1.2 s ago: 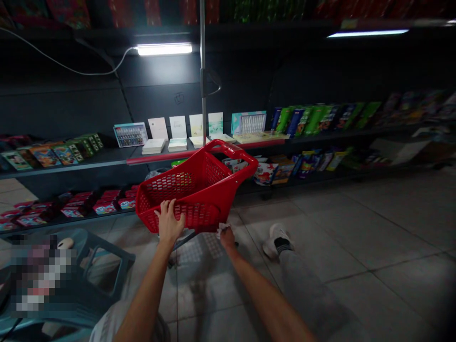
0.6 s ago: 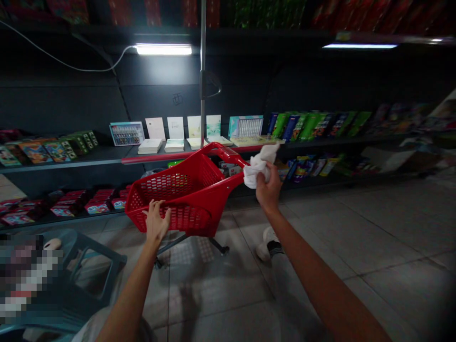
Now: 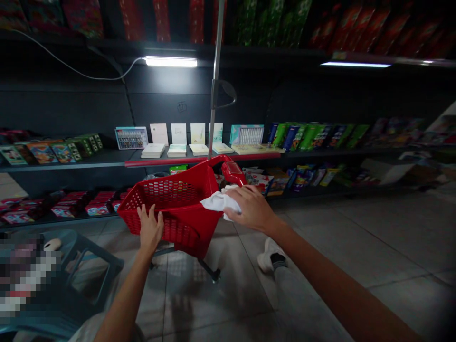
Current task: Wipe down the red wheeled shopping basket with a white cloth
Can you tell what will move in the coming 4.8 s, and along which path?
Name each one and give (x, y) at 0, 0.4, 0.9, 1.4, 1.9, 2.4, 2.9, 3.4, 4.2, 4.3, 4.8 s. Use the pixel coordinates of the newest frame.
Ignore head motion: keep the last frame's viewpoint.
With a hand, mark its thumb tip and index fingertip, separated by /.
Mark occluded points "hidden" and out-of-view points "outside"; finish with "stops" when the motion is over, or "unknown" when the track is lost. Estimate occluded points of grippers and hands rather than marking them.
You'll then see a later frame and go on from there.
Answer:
white cloth: (222, 201) (208, 222) (211, 203) (223, 166) (222, 186) (214, 200) (241, 133) (225, 157) (229, 170) (230, 174) (234, 185)
left hand: (161, 212)/(157, 205) (191, 231)/(180, 210) (202, 234)/(183, 215) (169, 223)/(169, 214) (166, 223)/(169, 211) (166, 221)/(168, 212) (150, 216)/(157, 213) (138, 206)/(143, 195) (163, 218)/(159, 236) (153, 215)/(150, 234) (133, 202)/(141, 212)
right hand: (226, 208)/(223, 193) (212, 215)/(204, 209) (208, 195)/(201, 195) (228, 166)/(222, 162) (231, 195)/(220, 188) (228, 199)/(216, 195) (248, 129)/(251, 123) (229, 150)/(229, 147) (233, 162)/(231, 162) (234, 166)/(232, 166) (237, 177)/(233, 175)

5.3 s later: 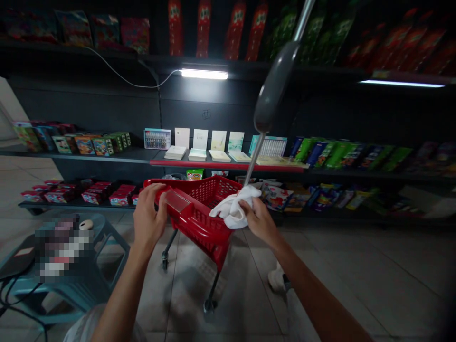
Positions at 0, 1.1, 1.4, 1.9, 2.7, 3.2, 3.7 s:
red wheeled shopping basket: (201, 211) (203, 207) stops
white cloth: (234, 207) (232, 212) (247, 213) (192, 205) (187, 233) (192, 240) (237, 213)
left hand: (164, 196)/(165, 188) (160, 204)/(159, 193) (159, 204)/(156, 191) (167, 202)/(160, 191) stops
right hand: (237, 200)/(238, 205) (237, 211)/(230, 204) (253, 213)/(244, 203) (195, 218)/(188, 202) (193, 235)/(185, 232) (199, 243)/(192, 239) (241, 214)/(246, 210)

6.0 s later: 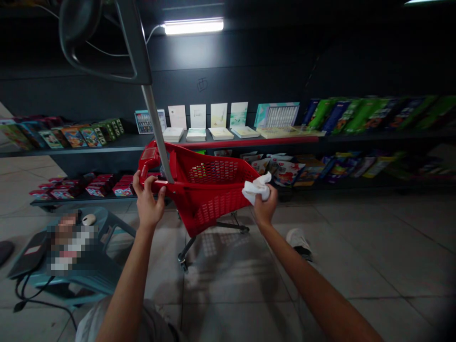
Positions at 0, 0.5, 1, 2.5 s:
white cloth: (256, 188) (237, 188) (243, 194) (239, 197)
left hand: (165, 188)/(158, 178) (164, 188)/(156, 180) (160, 190)/(151, 180) (202, 209)/(198, 189)
right hand: (259, 193)/(264, 184) (244, 189)/(238, 182) (253, 196)/(243, 186) (248, 200)/(242, 191)

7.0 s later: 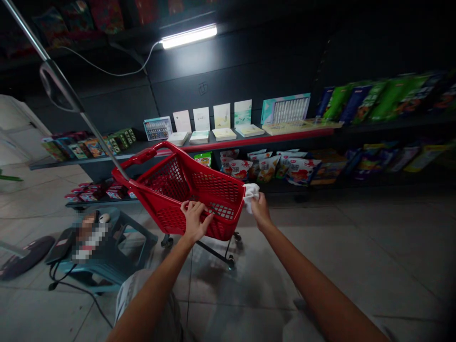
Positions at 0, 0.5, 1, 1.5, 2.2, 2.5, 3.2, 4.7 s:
red wheeled shopping basket: (187, 196) (199, 201) (198, 203) (205, 202) (212, 205) (213, 203) stops
white cloth: (250, 195) (257, 188) (236, 203) (241, 212) (247, 207) (242, 201) (202, 148) (203, 189)
left hand: (212, 213)/(208, 214) (202, 218)/(197, 228) (190, 215)/(185, 228) (188, 207)/(191, 212) (189, 203)/(192, 193) (189, 196)/(193, 185) (190, 196)/(196, 191) (192, 202)/(199, 202)
right hand: (248, 195)/(250, 193) (255, 191)/(260, 179) (241, 206)/(236, 193) (243, 211)/(244, 206) (249, 205)/(249, 195) (246, 205)/(243, 193) (209, 155)/(199, 143) (203, 185)/(198, 183)

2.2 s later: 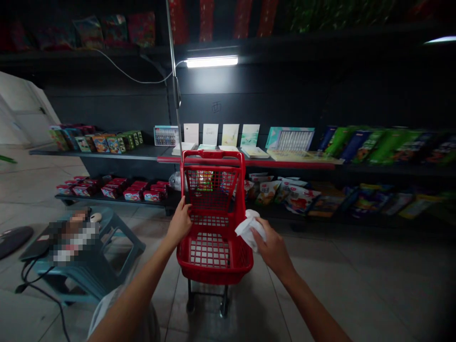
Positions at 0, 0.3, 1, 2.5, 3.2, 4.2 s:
white cloth: (249, 229) (245, 222) (211, 161) (203, 202) (203, 206) (216, 188)
left hand: (189, 214)/(193, 205) (190, 207)/(195, 196) (191, 207)/(198, 203) (193, 214)/(200, 215) (193, 213)/(201, 214) (193, 211)/(201, 209)
right hand: (252, 227)/(252, 217) (248, 227)/(246, 213) (216, 169)/(208, 156) (203, 197)/(198, 194) (204, 207)/(202, 207) (221, 183)/(220, 178)

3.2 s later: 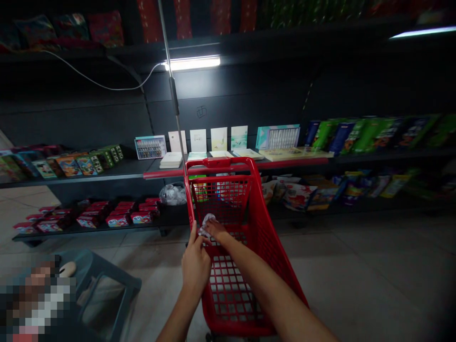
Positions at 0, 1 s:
white cloth: (207, 226) (220, 204)
right hand: (208, 228)/(205, 228) (225, 198)/(222, 192)

